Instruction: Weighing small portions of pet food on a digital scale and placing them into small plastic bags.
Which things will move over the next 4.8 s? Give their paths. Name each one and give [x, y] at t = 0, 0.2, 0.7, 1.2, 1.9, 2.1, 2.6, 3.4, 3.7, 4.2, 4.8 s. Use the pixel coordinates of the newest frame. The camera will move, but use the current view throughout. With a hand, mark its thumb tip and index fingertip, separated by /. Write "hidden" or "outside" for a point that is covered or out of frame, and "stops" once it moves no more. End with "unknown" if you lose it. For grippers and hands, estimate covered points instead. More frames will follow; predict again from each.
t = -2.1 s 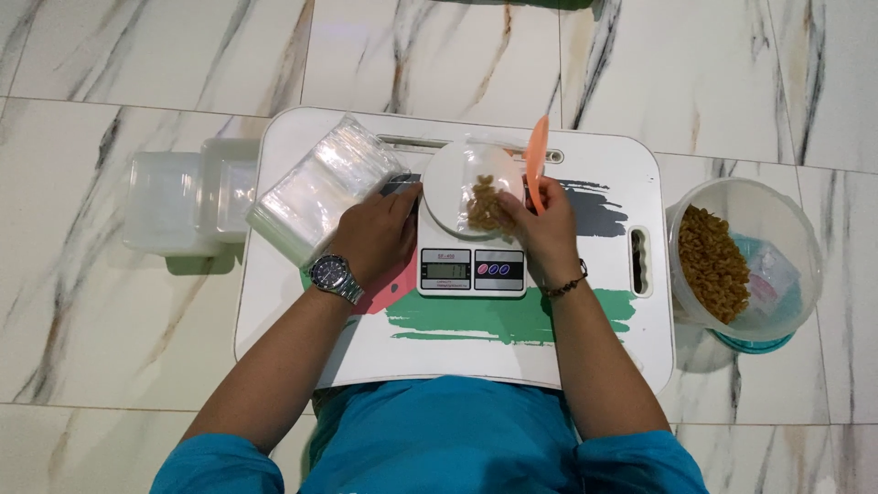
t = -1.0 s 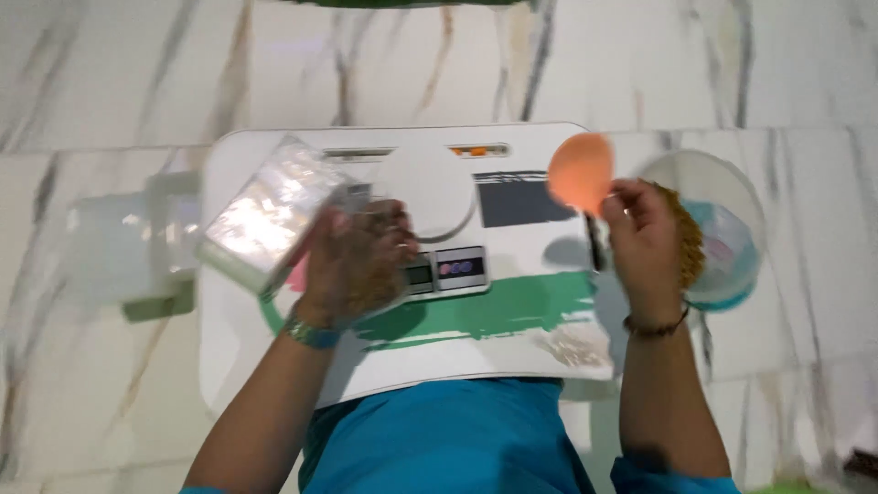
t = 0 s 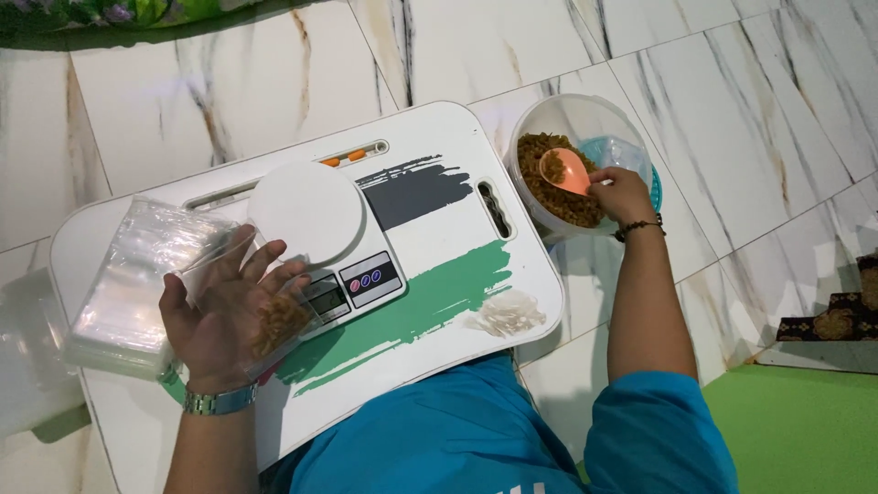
orange plastic scoop: [572, 174] [573, 170] [473, 146] [270, 210] [256, 217] [294, 197] [499, 135] [553, 193] stops
small clear plastic bag of pet food: [251, 305] [247, 304] [263, 304] [257, 324] [249, 325] [245, 325] [253, 315] [246, 314] [258, 285] [311, 249] [297, 241]
left hand: [170, 280]/[251, 230] [167, 280]/[248, 230] [187, 272]/[260, 228] [205, 271]/[287, 242] [194, 271]/[275, 245] [184, 277]/[271, 240] [181, 272]/[272, 231] [180, 289]/[233, 224] [264, 297]/[200, 215] [262, 385]/[266, 389] [295, 286]/[288, 273]
right hand: [593, 192]/[590, 187] [595, 188]/[591, 184] [512, 162]/[501, 148] [313, 197]/[297, 188] [300, 213]/[279, 199] [335, 203]/[325, 189] [529, 158]/[522, 140] [432, 187]/[427, 160] [304, 333]/[280, 249] [324, 268]/[307, 226] [307, 266]/[305, 236]

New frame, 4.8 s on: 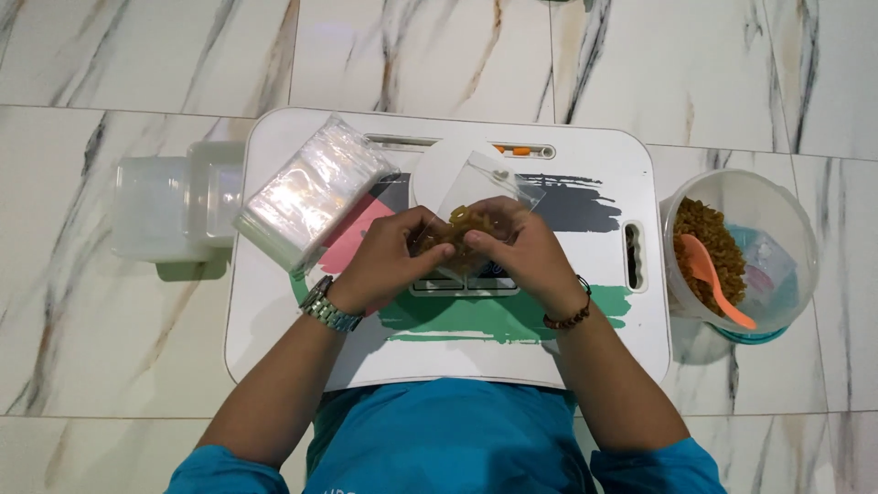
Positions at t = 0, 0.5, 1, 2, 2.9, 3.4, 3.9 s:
small clear plastic bag of pet food: [480, 213] [464, 223] [469, 199] [462, 199] stops
left hand: [450, 249]/[445, 235] [441, 239]/[438, 240] [425, 220]/[415, 190] [439, 242]/[441, 203] [434, 238]/[431, 197] [436, 239]/[433, 197] [436, 236]/[442, 201]
right hand: [469, 237]/[472, 209] [462, 236]/[465, 212] [508, 195]/[508, 185] [524, 176]/[515, 158] [502, 181]/[505, 164] [518, 179]/[514, 168] [525, 183]/[523, 175]

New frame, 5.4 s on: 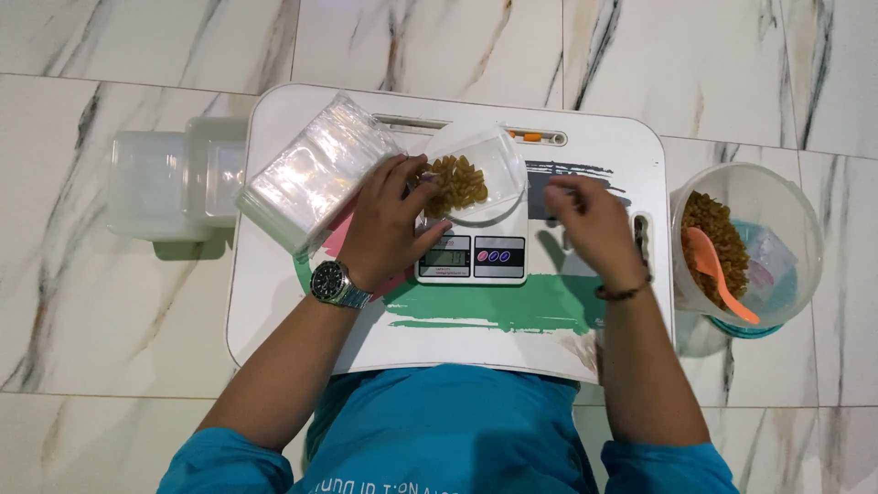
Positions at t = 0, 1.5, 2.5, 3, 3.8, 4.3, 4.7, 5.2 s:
small clear plastic bag of pet food: [466, 178] [455, 192] [448, 193] [473, 235] [726, 224] [736, 257] stops
left hand: [444, 222]/[439, 188] [445, 232]/[429, 213] [437, 222]/[434, 218] [456, 253]/[460, 232] [397, 206]/[426, 200] stops
right hand: [552, 192]/[553, 184] [457, 229]/[458, 197] [465, 218]/[459, 199] [544, 205]/[444, 175] [681, 240]/[714, 200] [717, 262]/[756, 250] [719, 267]/[759, 256] [715, 266]/[750, 260]

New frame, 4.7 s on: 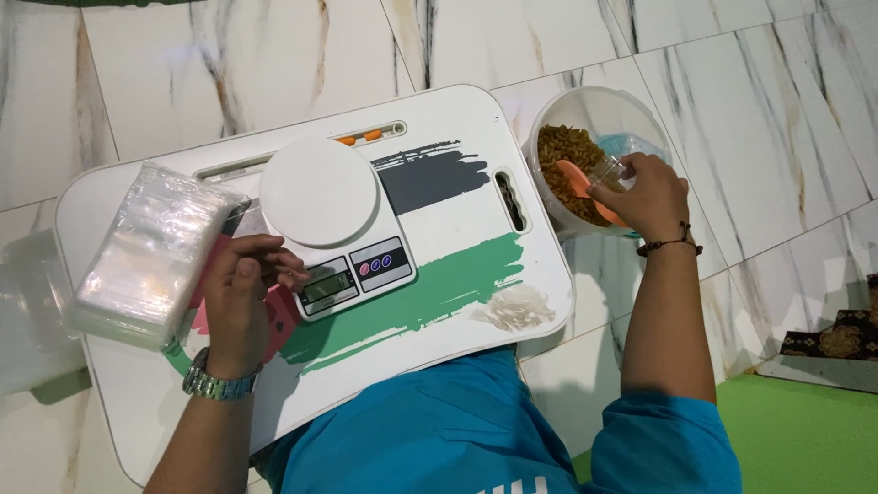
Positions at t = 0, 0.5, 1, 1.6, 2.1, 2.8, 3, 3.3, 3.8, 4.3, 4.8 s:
small clear plastic bag of pet food: [606, 174] [605, 177] [610, 178] [476, 196] [313, 248] [318, 248] [321, 256] [320, 265] [331, 212] stops
left hand: [243, 255]/[279, 239] [236, 256]/[275, 239] [236, 254]/[275, 238] [282, 263]/[289, 236] [325, 274]/[316, 267] [294, 258]/[302, 251] [300, 266]/[313, 260] [301, 266]/[311, 260] [249, 246]/[271, 238] [238, 245]/[262, 244] [233, 243]/[254, 241]
right hand: [592, 188]/[623, 164] [588, 189]/[617, 171] [590, 189]/[617, 174] [538, 172]/[480, 108] [332, 239]/[316, 204] [316, 264]/[307, 228] [321, 268]/[312, 246] [318, 269]/[309, 252] [358, 198]/[360, 187] [354, 189]/[385, 165] [422, 147]/[413, 149]

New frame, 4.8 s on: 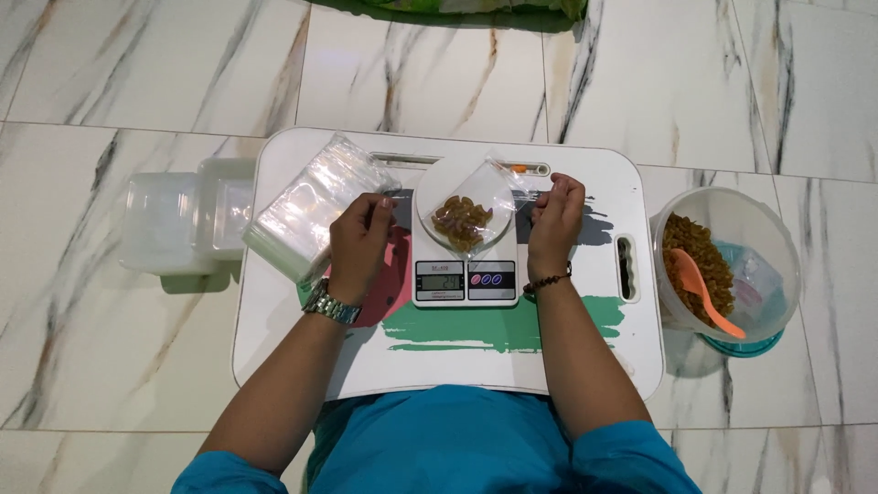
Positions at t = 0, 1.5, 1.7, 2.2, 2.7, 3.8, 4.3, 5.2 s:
small clear plastic bag of pet food: [473, 210] [453, 244] [460, 261] [608, 245] [731, 280] [756, 286] [522, 264] [446, 226]
left hand: [382, 203]/[395, 208] [424, 237]/[440, 239] [437, 248]/[450, 256] [382, 217]/[407, 206] [371, 210]/[393, 203] [369, 208]/[389, 203] [449, 270]/[450, 228] [435, 252]/[432, 241]
right hand: [566, 181]/[553, 180] [509, 258]/[479, 206] [522, 304]/[446, 193] [593, 253]/[597, 192] [709, 281]/[733, 280] [785, 263]/[769, 238] [613, 238]/[533, 187] [444, 263]/[445, 237]

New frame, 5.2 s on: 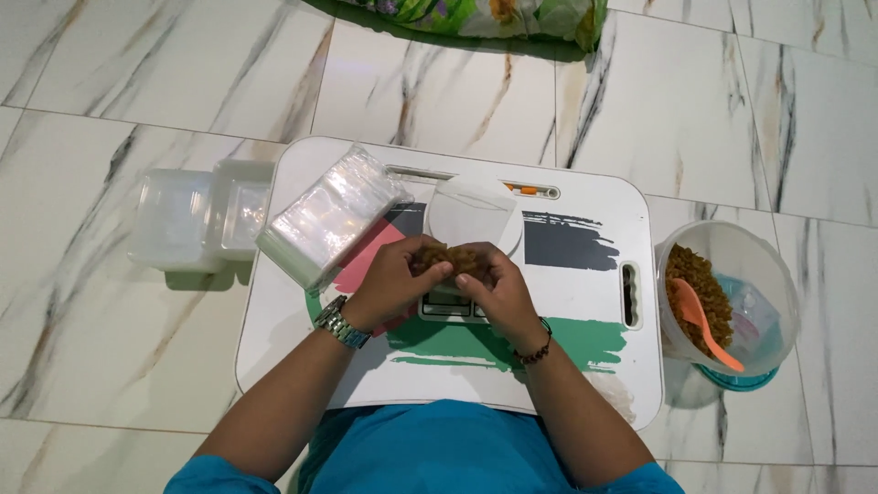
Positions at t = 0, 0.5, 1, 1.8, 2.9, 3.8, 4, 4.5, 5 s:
small clear plastic bag of pet food: [460, 240] [501, 219] [490, 215] [484, 224] [493, 221] [475, 287] [480, 291] [477, 294] [499, 290]
left hand: [448, 265]/[445, 255] [416, 232]/[428, 230] [418, 230]/[416, 221] [413, 222]/[414, 220] [412, 222]/[412, 215] [467, 315]/[462, 312] [468, 331]/[459, 319] [463, 334]/[460, 324] [466, 323]/[480, 272]
right hand: [456, 277]/[457, 251] [495, 245]/[501, 234] [490, 233]/[516, 208] [561, 223]/[547, 210] [510, 228]/[520, 224] [548, 254]/[459, 229] [550, 246]/[455, 231] [548, 280]/[455, 240] [574, 289]/[496, 223]

